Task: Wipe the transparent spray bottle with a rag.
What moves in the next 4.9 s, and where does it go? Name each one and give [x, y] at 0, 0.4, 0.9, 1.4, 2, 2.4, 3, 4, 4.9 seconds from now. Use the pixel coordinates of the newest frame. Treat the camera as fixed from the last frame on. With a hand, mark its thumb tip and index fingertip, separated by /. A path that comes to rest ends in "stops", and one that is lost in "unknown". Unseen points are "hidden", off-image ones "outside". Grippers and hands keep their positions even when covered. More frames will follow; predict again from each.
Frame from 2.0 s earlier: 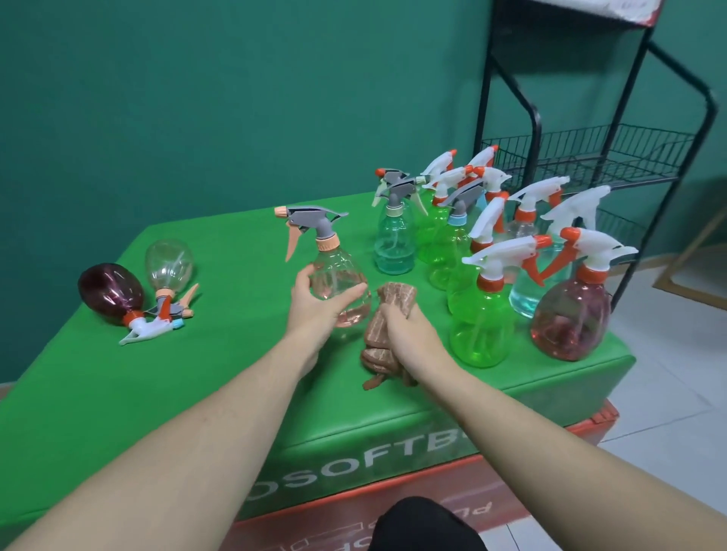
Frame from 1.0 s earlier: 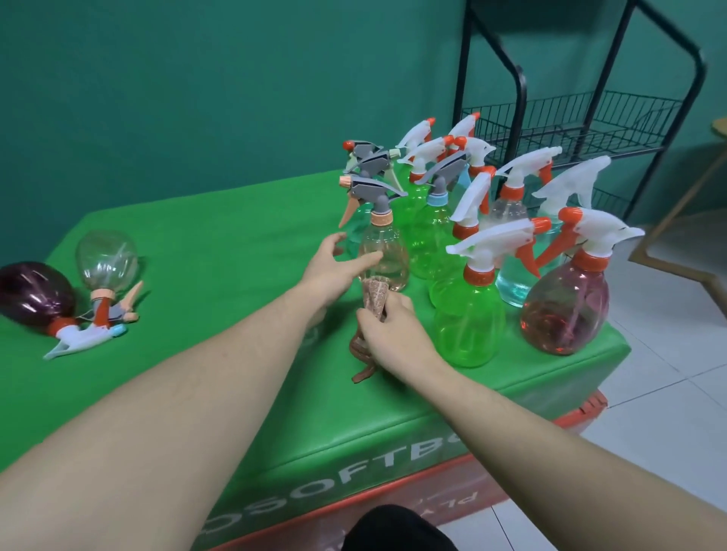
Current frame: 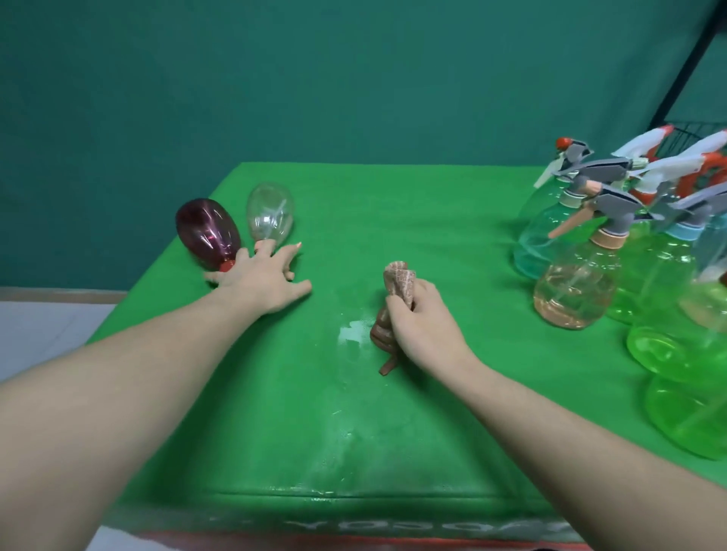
clear peach spray bottle with grey head: [269, 219] [275, 225] [307, 278] [363, 335] [392, 337] [389, 358] [402, 389] [394, 354] [401, 359]
dark red spray bottle with white head: [211, 237] [222, 244] [242, 292] [241, 298] stops
brown striped rag: [393, 309] [393, 315] [411, 375] [478, 430] [488, 430] [506, 419] [506, 408] [501, 376] [488, 382]
left hand: [309, 282]/[296, 244] [309, 279]/[306, 250] [356, 349]/[356, 329] [470, 386]/[448, 338] [399, 408]/[442, 345] [405, 389]/[432, 337] [432, 434]/[432, 356] [423, 396]/[415, 316] [422, 398]/[414, 324]
right hand: [392, 298]/[392, 310] [394, 306]/[392, 320] [411, 355]/[409, 378] [479, 371]/[465, 405] [482, 397]/[474, 399] [512, 381]/[500, 383] [554, 371]/[489, 361] [559, 356]/[497, 332] [513, 344]/[463, 343]

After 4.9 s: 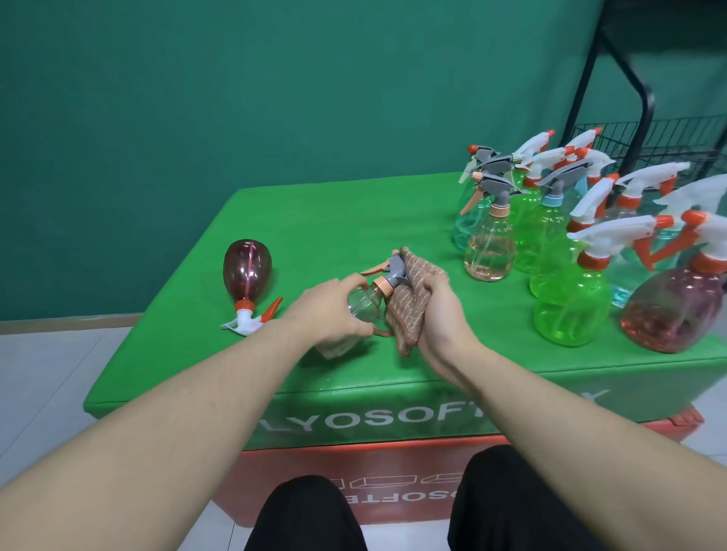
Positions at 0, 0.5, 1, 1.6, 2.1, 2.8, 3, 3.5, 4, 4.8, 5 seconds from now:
clear peach spray bottle with grey head: [362, 306] [365, 314] [360, 309] [365, 323] [367, 323] [369, 327] [370, 327] [368, 328] [376, 334] stops
brown striped rag: [409, 301] [417, 285] [407, 287] [435, 279] [422, 300] [424, 304] [418, 297] [394, 286] [392, 292] stops
left hand: [374, 325]/[369, 280] [380, 332]/[374, 283] [378, 324]/[366, 282] [373, 356]/[374, 290] [378, 349]/[378, 290] stops
right hand: [424, 277]/[390, 277] [412, 258]/[391, 285] [403, 266]/[389, 247] [442, 250]/[415, 276] [427, 303]/[395, 280] [430, 299]/[400, 281] [413, 291]/[387, 279] [400, 290]/[379, 281] [397, 292]/[400, 307] [395, 295]/[406, 307] [383, 292]/[385, 297]

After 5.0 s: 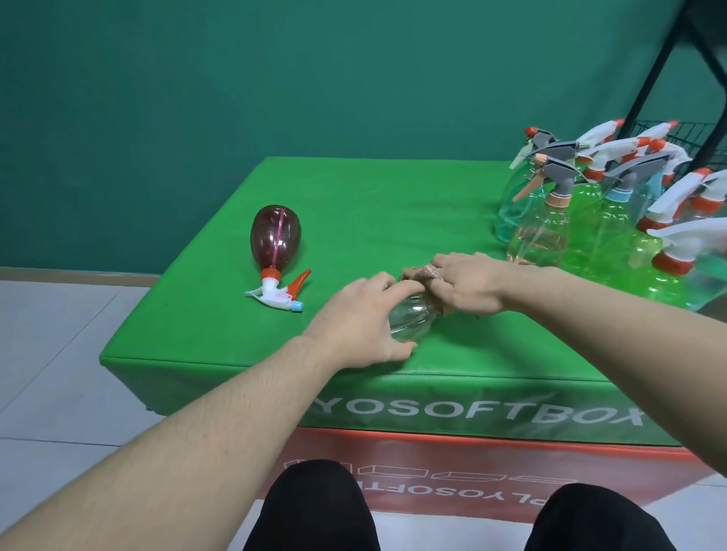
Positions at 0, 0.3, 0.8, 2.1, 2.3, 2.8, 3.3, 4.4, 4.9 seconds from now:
clear peach spray bottle with grey head: [410, 317] [409, 316] [405, 310] [411, 280] [404, 278] [405, 286] [400, 297] [396, 294] [387, 293]
brown striped rag: [427, 277] [429, 272] [445, 250] [452, 237] [443, 232] [458, 241] [424, 233] [412, 248] [398, 245]
left hand: [418, 339]/[421, 276] [417, 339]/[422, 277] [414, 339]/[414, 273] [423, 271]/[403, 250] [413, 278]/[405, 252] [421, 262]/[401, 252] [419, 261]/[409, 252] [399, 265]/[410, 267] [392, 261]/[407, 269]
right hand: [424, 274]/[422, 281] [431, 264]/[437, 284] [456, 244]/[448, 256] [451, 230]/[425, 242] [436, 222]/[414, 236] [465, 232]/[434, 251] [408, 229]/[395, 234] [408, 258]/[394, 241] [391, 258]/[399, 229]

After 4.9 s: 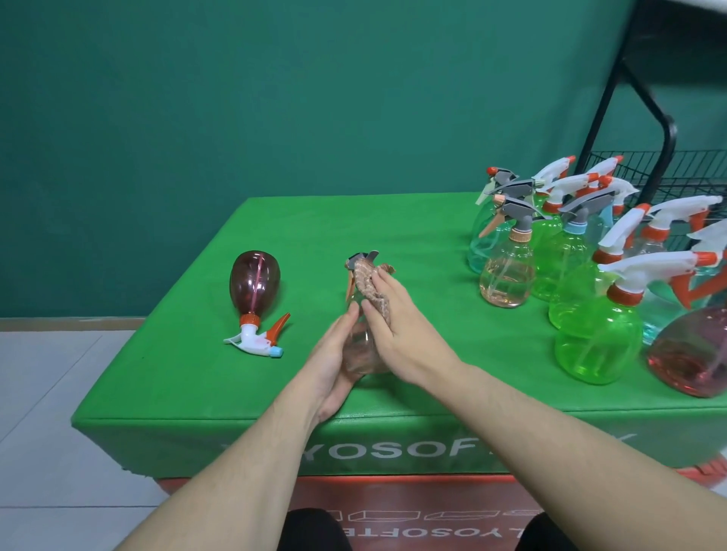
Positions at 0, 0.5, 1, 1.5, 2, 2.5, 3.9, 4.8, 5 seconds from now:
clear peach spray bottle with grey head: [362, 335] [371, 338] [375, 314] [363, 340] [364, 342] [370, 315] [364, 315] [355, 338] [351, 326]
brown striped rag: [370, 289] [386, 305] [386, 355] [374, 298] [373, 311] [382, 354] [372, 357] [365, 296] [357, 327]
left hand: [364, 305]/[382, 309] [370, 305]/[374, 302] [365, 304]/[371, 309] [359, 311]/[385, 315] [355, 309]/[374, 315] [363, 310]/[369, 315] [350, 303]/[361, 312] [354, 311]/[384, 318] [348, 309]/[375, 311]
right hand: [363, 302]/[370, 272] [384, 319]/[372, 286] [389, 399]/[371, 351] [370, 307]/[364, 281] [375, 326]/[368, 288] [377, 394]/[373, 338] [367, 389]/[365, 336] [361, 303]/[360, 274] [356, 345]/[356, 300]

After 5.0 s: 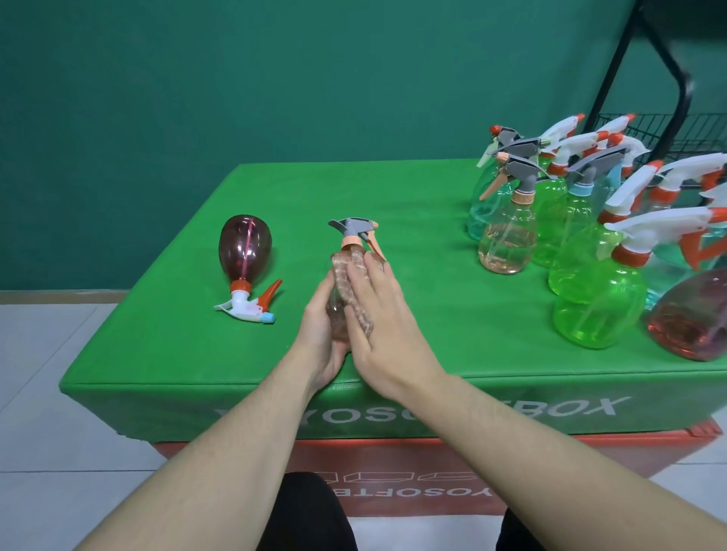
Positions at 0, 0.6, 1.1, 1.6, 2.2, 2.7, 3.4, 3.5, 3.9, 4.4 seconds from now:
clear peach spray bottle with grey head: [345, 290] [358, 280] [360, 298] [356, 281] [363, 296] [354, 292] [360, 281] [354, 283] [362, 299] [344, 282]
brown striped rag: [351, 290] [368, 303] [373, 252] [367, 311] [375, 253] [375, 285] [371, 284] [365, 275] [374, 254] [364, 299]
left hand: [342, 272]/[371, 275] [357, 278]/[359, 274] [364, 284]/[363, 277] [358, 280]/[356, 278] [360, 275]/[375, 274] [340, 276]/[364, 276] [367, 274]/[369, 272] [364, 272]/[369, 271] [364, 284]/[375, 292] [356, 275]/[349, 282]
right hand: [350, 307]/[350, 262] [364, 331]/[364, 282] [370, 262]/[370, 234] [366, 343]/[363, 291] [373, 261]/[371, 233] [368, 301]/[374, 257] [368, 310]/[370, 260] [363, 295]/[362, 251] [371, 257]/[364, 232] [361, 329]/[365, 276]

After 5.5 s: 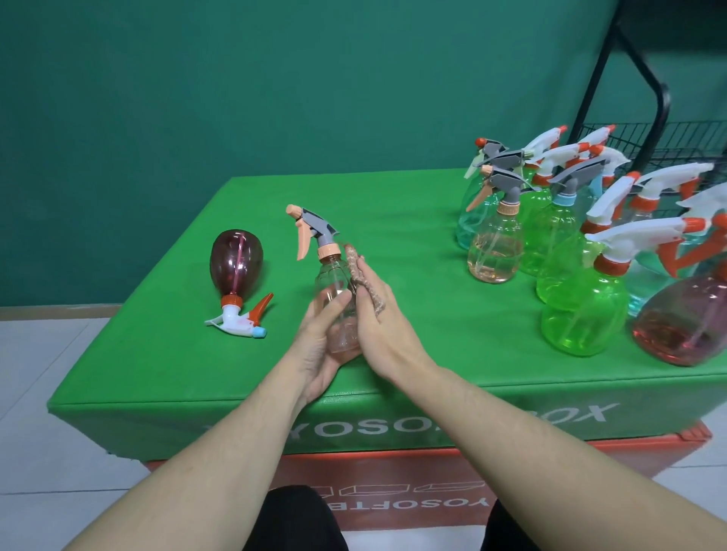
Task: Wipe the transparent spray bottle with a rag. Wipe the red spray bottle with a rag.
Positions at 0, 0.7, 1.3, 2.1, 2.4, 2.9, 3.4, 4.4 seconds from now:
clear peach spray bottle with grey head: [337, 301] [380, 280] [447, 272] [509, 263] [508, 266] [508, 277] stops
dark red spray bottle with white head: [235, 270] [235, 270] [235, 270] [235, 270] [235, 270] [235, 270] [237, 265] [292, 315]
brown striped rag: [366, 284] [423, 298] [454, 339] [522, 358] [518, 364] [412, 336] [332, 311] [383, 281]
left hand: [364, 299]/[358, 288] [395, 267]/[384, 277] [476, 275]/[431, 248] [539, 285]/[485, 246] [541, 291]/[484, 250] [383, 288]/[385, 278] [242, 311]/[271, 282] [316, 329]/[312, 300]
right hand: [359, 287]/[357, 257] [429, 275]/[396, 280] [489, 291]/[440, 289] [529, 320]/[509, 303] [525, 327]/[505, 311] [421, 297]/[407, 313] [320, 284]/[339, 280] [395, 257]/[385, 269]

